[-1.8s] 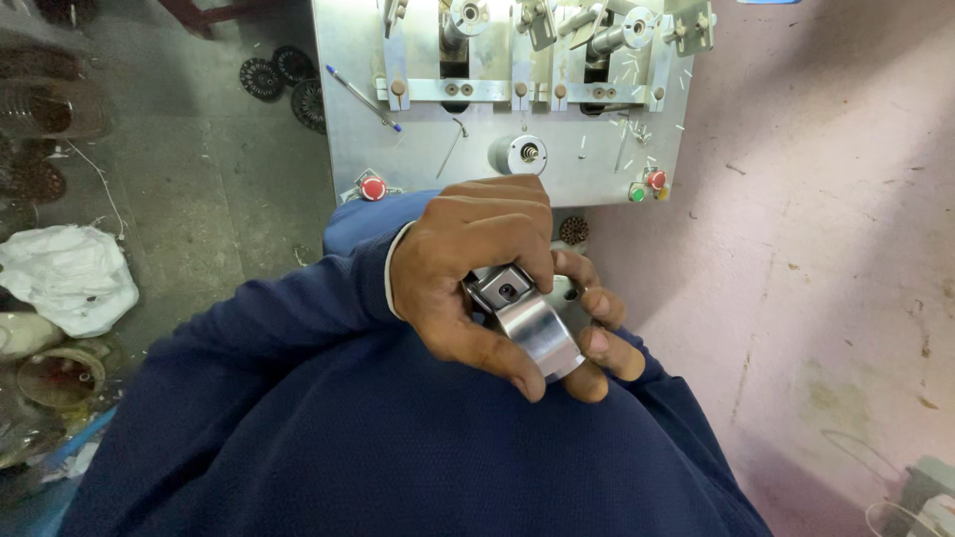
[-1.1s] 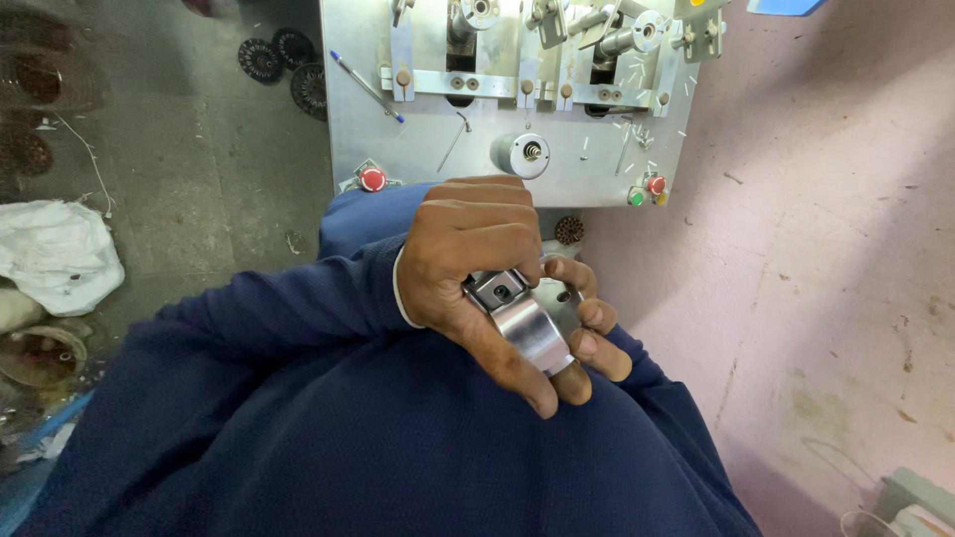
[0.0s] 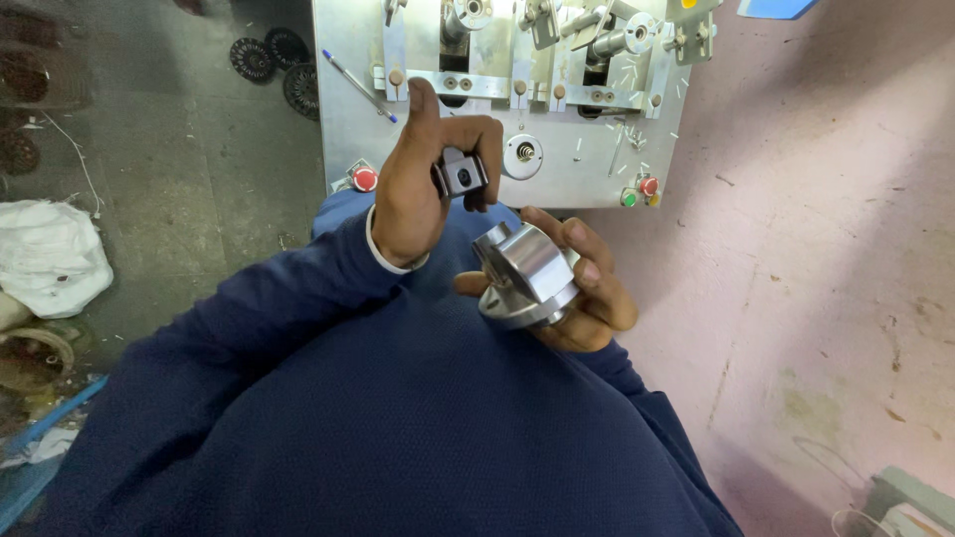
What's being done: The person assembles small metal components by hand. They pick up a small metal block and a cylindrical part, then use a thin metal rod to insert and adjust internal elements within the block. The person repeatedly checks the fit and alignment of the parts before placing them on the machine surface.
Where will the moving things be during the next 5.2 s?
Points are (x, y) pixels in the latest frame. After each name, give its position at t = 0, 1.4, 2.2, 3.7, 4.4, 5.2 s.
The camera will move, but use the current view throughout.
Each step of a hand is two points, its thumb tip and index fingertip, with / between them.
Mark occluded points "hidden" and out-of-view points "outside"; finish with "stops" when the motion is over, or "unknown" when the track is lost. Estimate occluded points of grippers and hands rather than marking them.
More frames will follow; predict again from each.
small rectangular metal block: (460, 175) (511, 283) (469, 194) (411, 128) (407, 139) (401, 130)
flanged steel cylinder: (527, 276) (516, 329) (487, 240) (558, 151) stops
left hand: (403, 84)/(481, 195) (501, 267)/(526, 284) (422, 126)/(489, 199) (407, 95)/(420, 121) (321, 45)/(423, 100) (329, 38)/(412, 86)
right hand: (464, 261)/(539, 258) (578, 375)/(563, 345) (474, 292)/(530, 278) (551, 169)/(578, 134) (463, 149)/(478, 155) (463, 144)/(476, 101)

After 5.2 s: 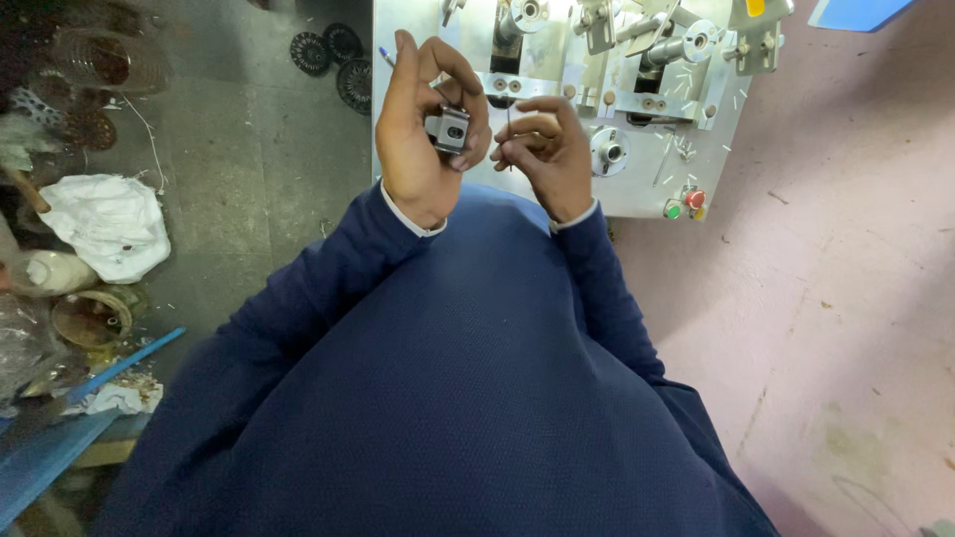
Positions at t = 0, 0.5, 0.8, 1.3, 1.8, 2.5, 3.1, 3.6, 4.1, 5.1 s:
small rectangular metal block: (449, 130) (462, 132) (462, 133) (467, 137) (468, 132) (470, 136) (475, 133) (475, 127) (474, 125) (481, 135)
thin L-shaped hex key: (509, 134) (501, 185) (491, 192) (486, 195) (508, 191) (518, 194) (512, 193) (503, 190) (490, 205) (505, 215)
left hand: (388, 40)/(463, 87) (392, 63)/(459, 111) (417, 82)/(454, 106) (458, 64)/(456, 111) (432, 57)/(468, 90) (432, 55)/(468, 81) (434, 52)/(469, 73) (428, 49)/(469, 77) (432, 40)/(465, 73) (444, 54)/(480, 67)
right hand: (506, 146)/(523, 103) (487, 208)/(485, 142) (478, 220)/(480, 139) (481, 206)/(478, 143) (488, 207)/(489, 140) (491, 215)/(492, 148) (481, 216)/(507, 128) (479, 212)/(494, 191) (454, 239)/(481, 188) (429, 267)/(440, 237)

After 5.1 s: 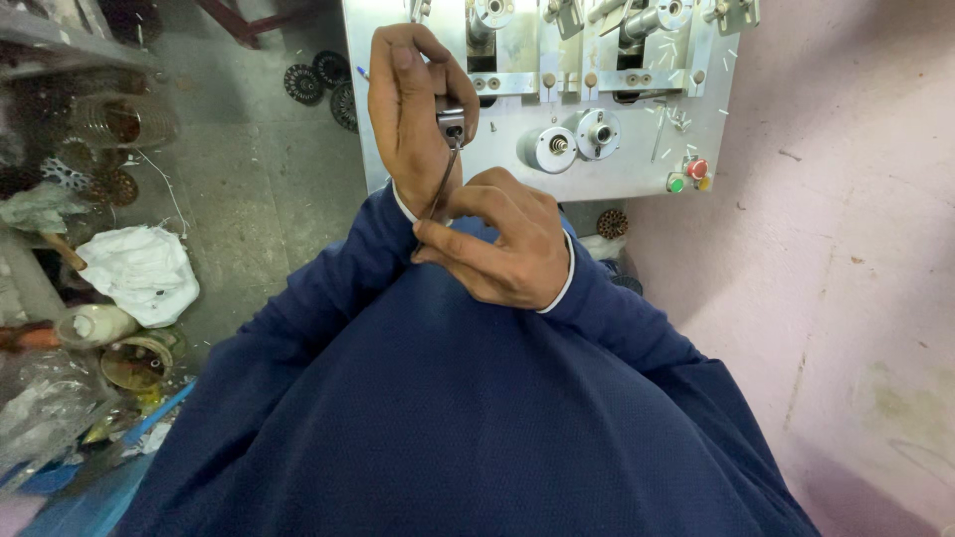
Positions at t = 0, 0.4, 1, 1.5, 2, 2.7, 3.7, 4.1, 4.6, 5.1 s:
small rectangular metal block: (451, 124) (478, 139) (459, 118) (468, 127) (443, 111) (412, 111) (438, 87) (428, 90) (494, 122) (489, 132)
flanged steel cylinder: (595, 134) (595, 134) (595, 134) (595, 134) (595, 134) (595, 134) (587, 132) (612, 112) (551, 132) (547, 134)
thin L-shaped hex key: (442, 185) (462, 193) (452, 172) (461, 174) (471, 161) (466, 138) (463, 145) stops
left hand: (400, 49)/(440, 57) (443, 58)/(465, 70) (406, 43)/(459, 50) (450, 53)/(470, 52) (463, 63)/(466, 63) (397, 60)/(422, 93) (408, 57)/(449, 61) (400, 71)/(436, 61) (506, 157)/(509, 87) (500, 164)/(496, 100)
right hand: (416, 260)/(418, 228) (391, 245)/(413, 211) (422, 239)/(414, 217) (435, 248)/(421, 229) (432, 234)/(420, 225) (458, 169)/(459, 156) (582, 137)/(601, 139) (611, 119)/(624, 126) (575, 164)/(588, 162) (564, 173)/(572, 163)

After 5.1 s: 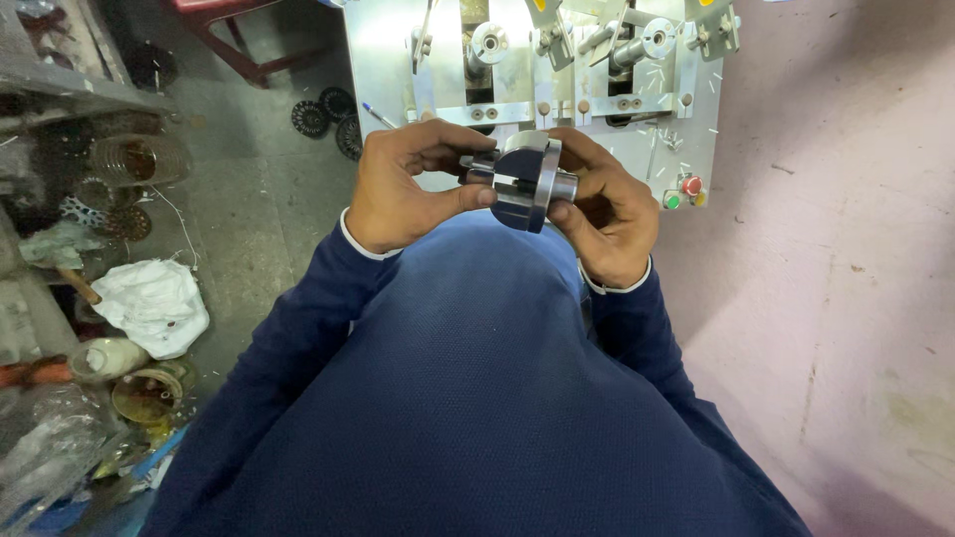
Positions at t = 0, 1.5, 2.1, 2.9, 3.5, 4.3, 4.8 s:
small rectangular metal block: (480, 170) (483, 161) (416, 169) (405, 176) (415, 181) (406, 166) (406, 168)
flanged steel cylinder: (527, 180) (551, 165) (642, 153) (571, 161) stops
thin L-shaped hex key: (456, 183) (456, 183) (456, 183) hidden hidden (454, 209) (442, 207)
left hand: (492, 199)/(486, 140) (483, 177)/(476, 140) (422, 133)/(412, 141) (376, 107)/(417, 166) (371, 110)/(426, 167) (352, 103)/(410, 148) (347, 113)/(410, 151)
right hand: (553, 206)/(561, 196) (546, 200)/(563, 205) (638, 155)/(652, 162) (582, 159)/(596, 161) (432, 190)/(436, 158) (457, 227)/(437, 175) (440, 225)/(429, 168)

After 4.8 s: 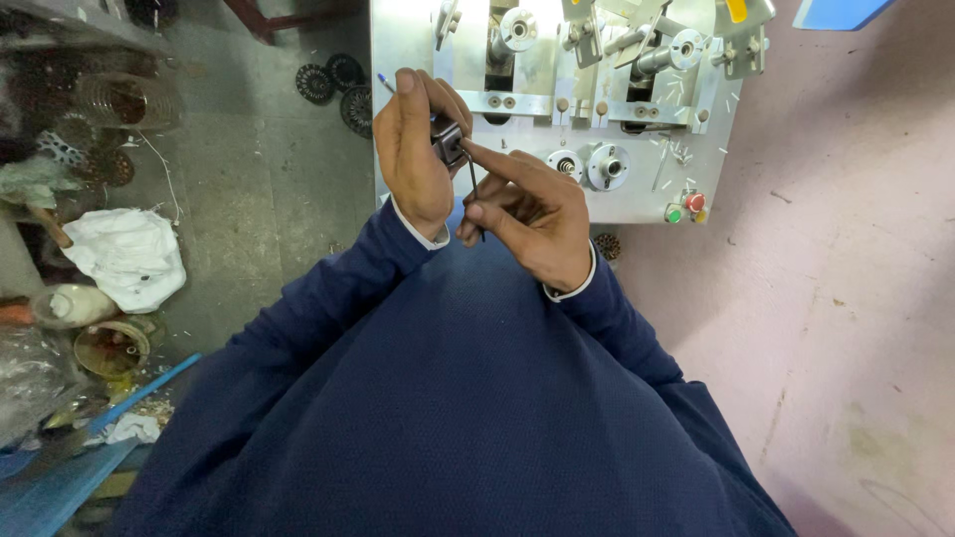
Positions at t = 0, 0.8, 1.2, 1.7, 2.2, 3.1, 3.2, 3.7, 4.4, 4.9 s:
small rectangular metal block: (448, 143) (454, 141) (457, 143) (458, 145) (464, 164) (480, 166) (479, 164) (471, 149) (453, 135) (472, 121)
thin L-shaped hex key: (475, 188) (476, 190) (479, 188) (475, 186) (507, 194) (512, 183) (513, 183) (493, 182) (466, 187) (466, 167)
left hand: (397, 77)/(452, 126) (409, 74)/(458, 126) (422, 68)/(464, 127) (436, 70)/(465, 132) (462, 93)/(472, 157) (471, 92)/(485, 158) (470, 89)/(486, 157) (450, 72)/(476, 137) (412, 60)/(448, 129) (450, 43)/(475, 117)
right hand: (473, 207)/(471, 146) (474, 205)/(475, 146) (479, 203)/(476, 148) (476, 203)/(469, 154) (514, 194)/(482, 161) (517, 191)/(510, 165) (515, 191)/(510, 164) (498, 200)/(500, 178) (469, 226)/(478, 216) (450, 205)/(451, 205)

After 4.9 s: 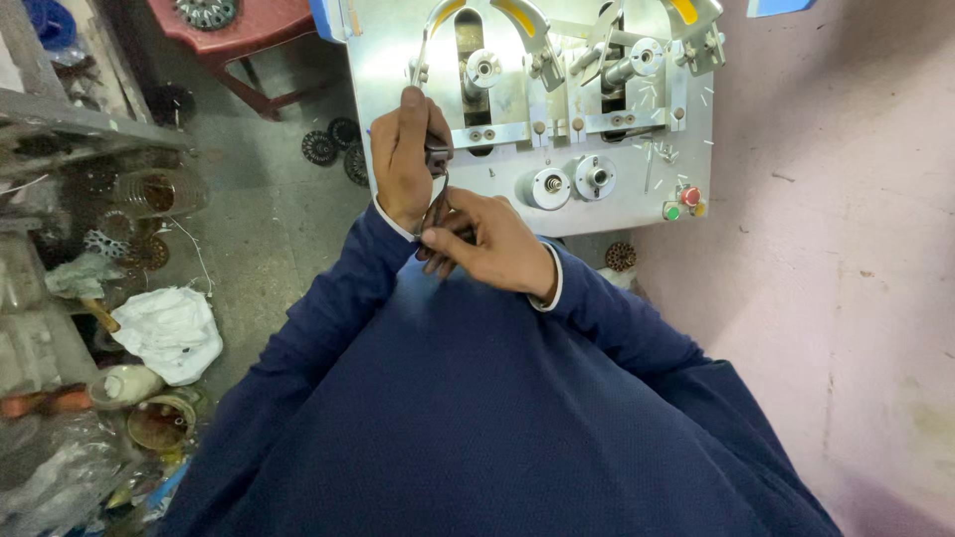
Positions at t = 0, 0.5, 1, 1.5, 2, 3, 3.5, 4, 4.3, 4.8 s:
small rectangular metal block: (437, 155) (434, 166) (433, 172) (422, 188) (428, 185) (503, 187) (507, 185) hidden hidden hidden
flanged steel cylinder: (592, 176) (592, 176) (592, 176) (592, 176) (595, 177) (540, 187) (531, 187) (517, 185) (455, 177) (346, 198)
thin L-shaped hex key: (442, 197) (448, 187) (464, 192) (465, 203) stops
left hand: (405, 92)/(441, 151) (422, 137)/(423, 159) (449, 157)/(439, 167) (421, 160)/(428, 179) (432, 153)/(440, 164) (494, 192)/(493, 169) (505, 190)/(492, 171) (505, 185)/(492, 148) (442, 180)/(445, 136) (323, 193)/(335, 157)
right hand: (430, 234)/(432, 234) (457, 205)/(458, 210) (469, 206)/(470, 210) (484, 214)/(487, 195) (591, 187)/(604, 182) (568, 196)/(569, 190) (558, 199)/(563, 195) (537, 194)/(555, 192) (519, 178)/(541, 136) (624, 160)/(629, 155)

